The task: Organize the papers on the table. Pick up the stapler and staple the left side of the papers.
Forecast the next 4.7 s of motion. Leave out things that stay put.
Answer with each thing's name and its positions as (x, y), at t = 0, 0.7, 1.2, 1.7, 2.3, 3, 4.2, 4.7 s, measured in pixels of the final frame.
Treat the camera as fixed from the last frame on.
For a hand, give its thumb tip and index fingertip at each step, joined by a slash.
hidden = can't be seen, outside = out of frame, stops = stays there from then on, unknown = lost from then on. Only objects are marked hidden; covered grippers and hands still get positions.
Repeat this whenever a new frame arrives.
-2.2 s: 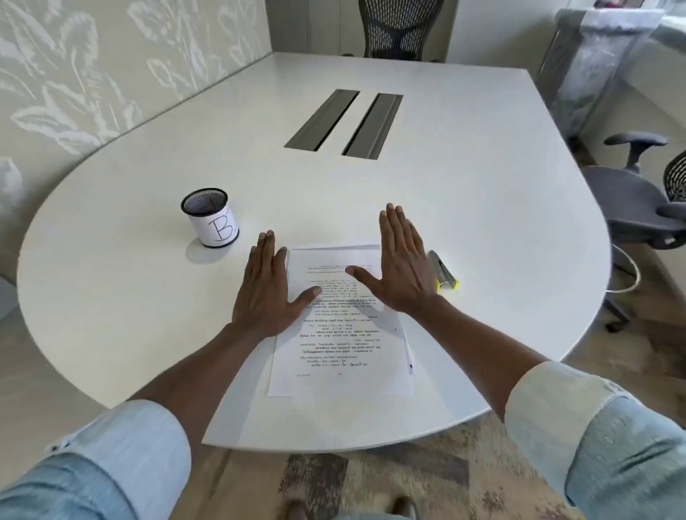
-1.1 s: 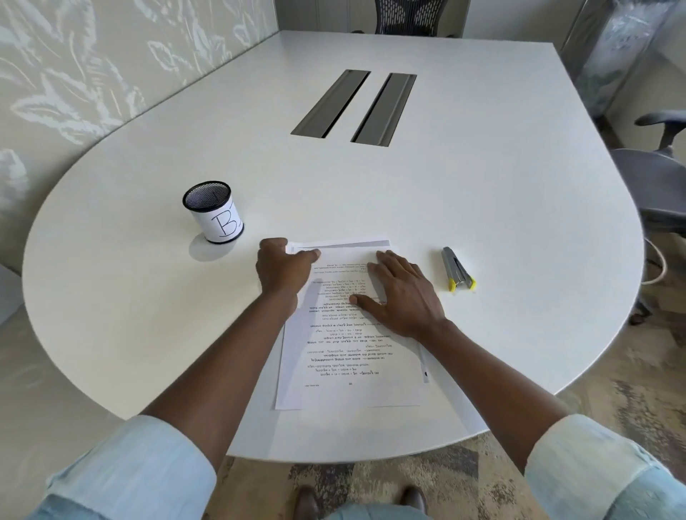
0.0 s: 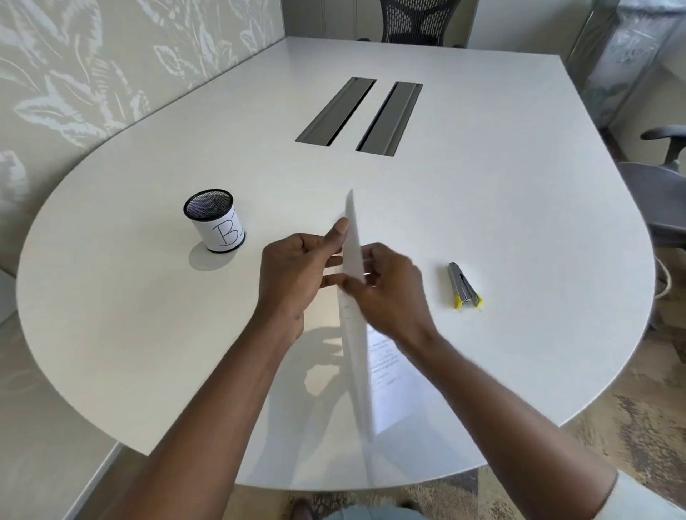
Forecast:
stack of printed white papers: (361, 327) (360, 338) (365, 357) (375, 357) (376, 364) (383, 369) (381, 378) (383, 381)
small grey and yellow stapler: (463, 286) (463, 286) (463, 286) (463, 286) (463, 286) (454, 271) (376, 293) (372, 295)
left hand: (343, 224)/(332, 259) (312, 317)/(308, 302) (313, 331)/(299, 323) (321, 265)/(294, 261) (340, 281)/(336, 281) (341, 287)/(341, 288) (346, 300)/(347, 293) (347, 301)/(349, 295)
right hand: (341, 280)/(349, 265) (387, 294)/(392, 278) (386, 310)/(394, 291) (390, 298)/(391, 278) (393, 282)/(396, 269) (448, 268)/(455, 273) (363, 299)/(367, 288) (360, 301)/(363, 291)

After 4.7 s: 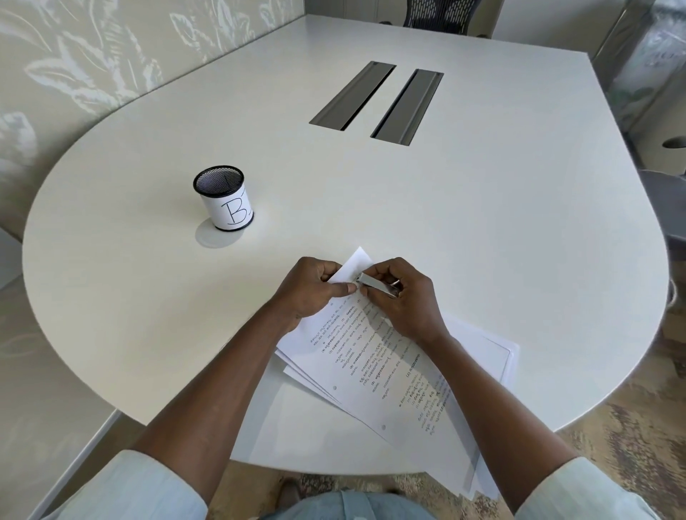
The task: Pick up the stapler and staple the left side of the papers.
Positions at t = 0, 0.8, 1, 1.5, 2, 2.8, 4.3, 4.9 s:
left hand: (353, 288)/(355, 283) (352, 285)/(351, 287) (353, 285)/(348, 291) (359, 285)/(335, 297) (351, 284)/(344, 291) stops
right hand: (366, 289)/(370, 280) (363, 285)/(368, 278) (362, 286)/(367, 279) (360, 287)/(366, 279) (368, 291)/(370, 279) (363, 288)/(364, 280) (358, 286)/(364, 279) (373, 270)/(373, 270)

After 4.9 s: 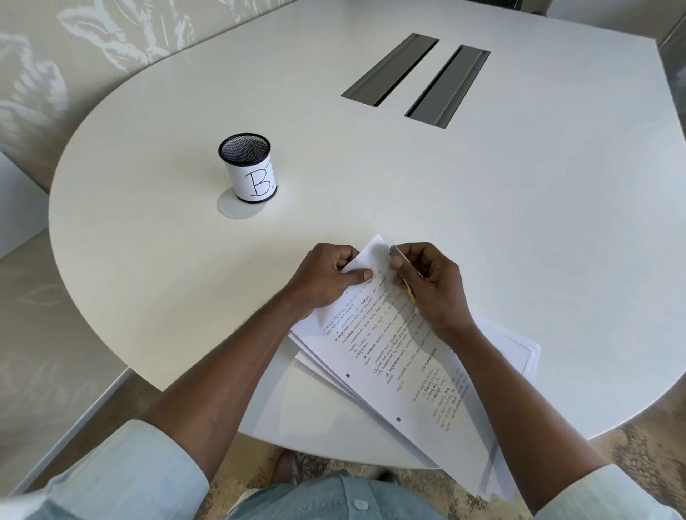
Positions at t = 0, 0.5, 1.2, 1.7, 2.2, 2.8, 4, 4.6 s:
stack of printed white papers: (399, 362) (402, 362) (411, 367) stops
small grey and yellow stapler: (404, 273) (405, 275) (403, 275) (404, 277) (404, 278) (403, 279) (395, 284) (400, 275)
left hand: (371, 275)/(365, 275) (372, 263)/(358, 275) (375, 267)/(343, 274) stops
right hand: (396, 257)/(396, 257) (387, 280)/(391, 270) (388, 283)/(391, 269) (387, 282)/(385, 269) (385, 280)/(385, 271) (384, 281)/(383, 274) (380, 293)/(386, 282) (384, 278)/(389, 270)

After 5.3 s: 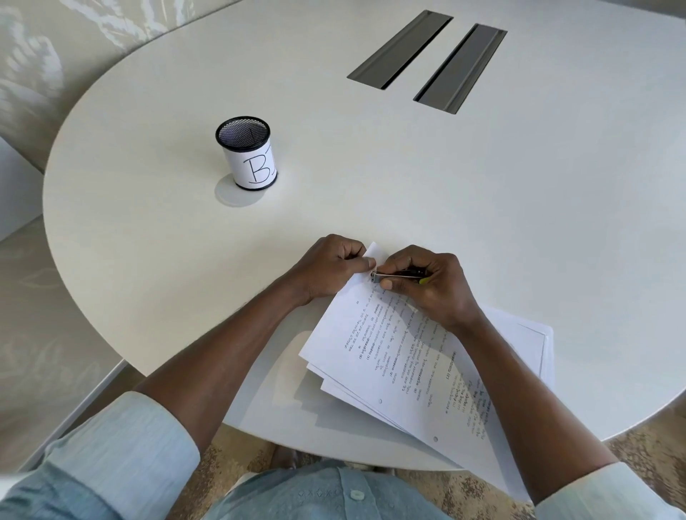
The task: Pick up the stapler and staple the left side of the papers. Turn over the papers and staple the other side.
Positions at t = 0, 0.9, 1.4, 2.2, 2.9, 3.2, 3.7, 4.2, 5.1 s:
stack of printed white papers: (413, 367) (413, 369) (408, 362) (424, 309) (410, 253) (437, 289) (434, 294) (441, 301) (448, 319)
small grey and yellow stapler: (399, 277) (399, 280) (420, 249) (437, 215) (384, 321) (374, 359) (387, 356) (398, 330) (395, 338)
left hand: (371, 264)/(339, 272) (369, 264)/(340, 272) (371, 260)/(339, 270) (360, 216)/(357, 218) (332, 188)/(373, 212) (362, 268)/(371, 258) (348, 309)/(349, 299) (343, 329)/(348, 307) (356, 328)/(357, 333)
right hand: (383, 285)/(385, 272) (381, 289)/(383, 270) (416, 246)/(415, 233) (423, 232)/(423, 210) (393, 295)/(388, 297) (382, 342)/(374, 344) (390, 347)/(387, 340) (376, 339)/(390, 325) (379, 340)/(382, 330)

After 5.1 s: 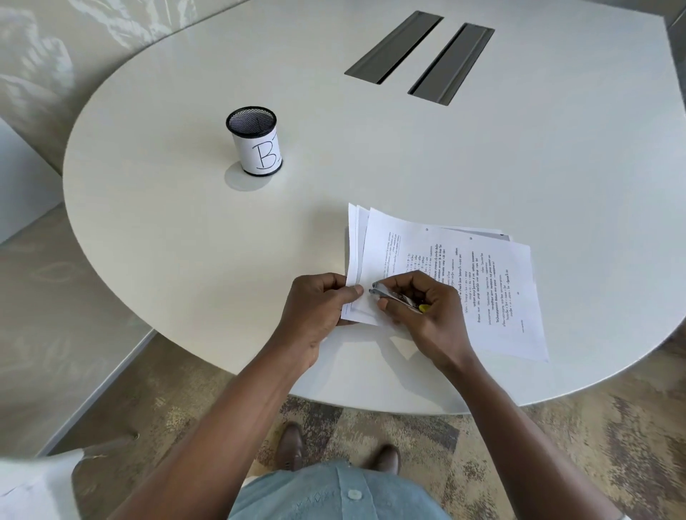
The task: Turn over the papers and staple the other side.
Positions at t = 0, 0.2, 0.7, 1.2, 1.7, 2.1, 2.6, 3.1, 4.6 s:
right hand: (383, 302)/(385, 291) (380, 307)/(382, 295) (378, 307)/(380, 297) (382, 307)/(383, 296) (381, 305)/(381, 295) (384, 305)/(383, 293) (387, 317)/(382, 303) (386, 317)/(382, 305) (381, 307)/(383, 296)

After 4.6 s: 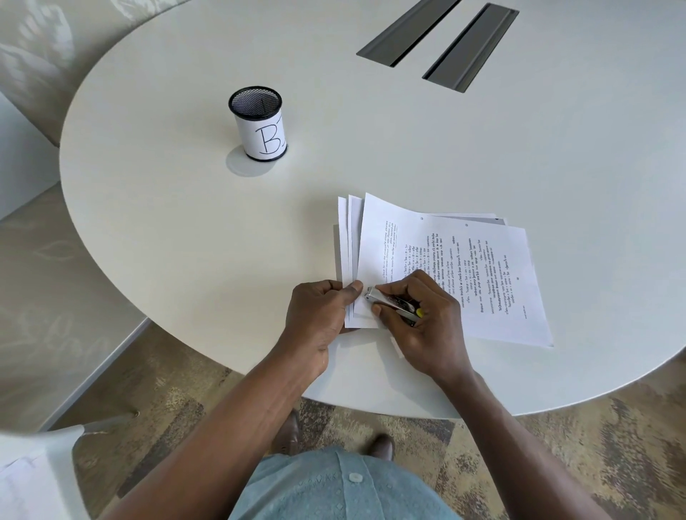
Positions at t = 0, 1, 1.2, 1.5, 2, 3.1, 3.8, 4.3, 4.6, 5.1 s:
stack of printed white papers: (445, 268) (441, 269) (438, 269) (442, 270) (437, 262) (432, 261) (438, 266) stops
small grey and yellow stapler: (393, 305) (390, 306) (390, 304) (390, 300) (393, 306) (388, 303) (392, 304) (399, 300) (404, 293) (410, 291)
left hand: (363, 285)/(362, 299) (360, 285)/(363, 300) (359, 286)/(362, 299) (361, 288)/(365, 302) (357, 282)/(363, 296) (355, 283)/(352, 304) (358, 290)/(355, 317) (356, 288)/(356, 311) (354, 286)/(360, 300) (358, 281)/(365, 299)
right hand: (382, 305)/(385, 294) (378, 303)/(383, 291) (377, 301)/(383, 291) (378, 300)/(383, 290) (381, 304)/(385, 297) (376, 300)/(380, 291) (379, 303)/(380, 294) (383, 300)/(388, 289) (390, 294)/(394, 283) (397, 289)/(400, 281)

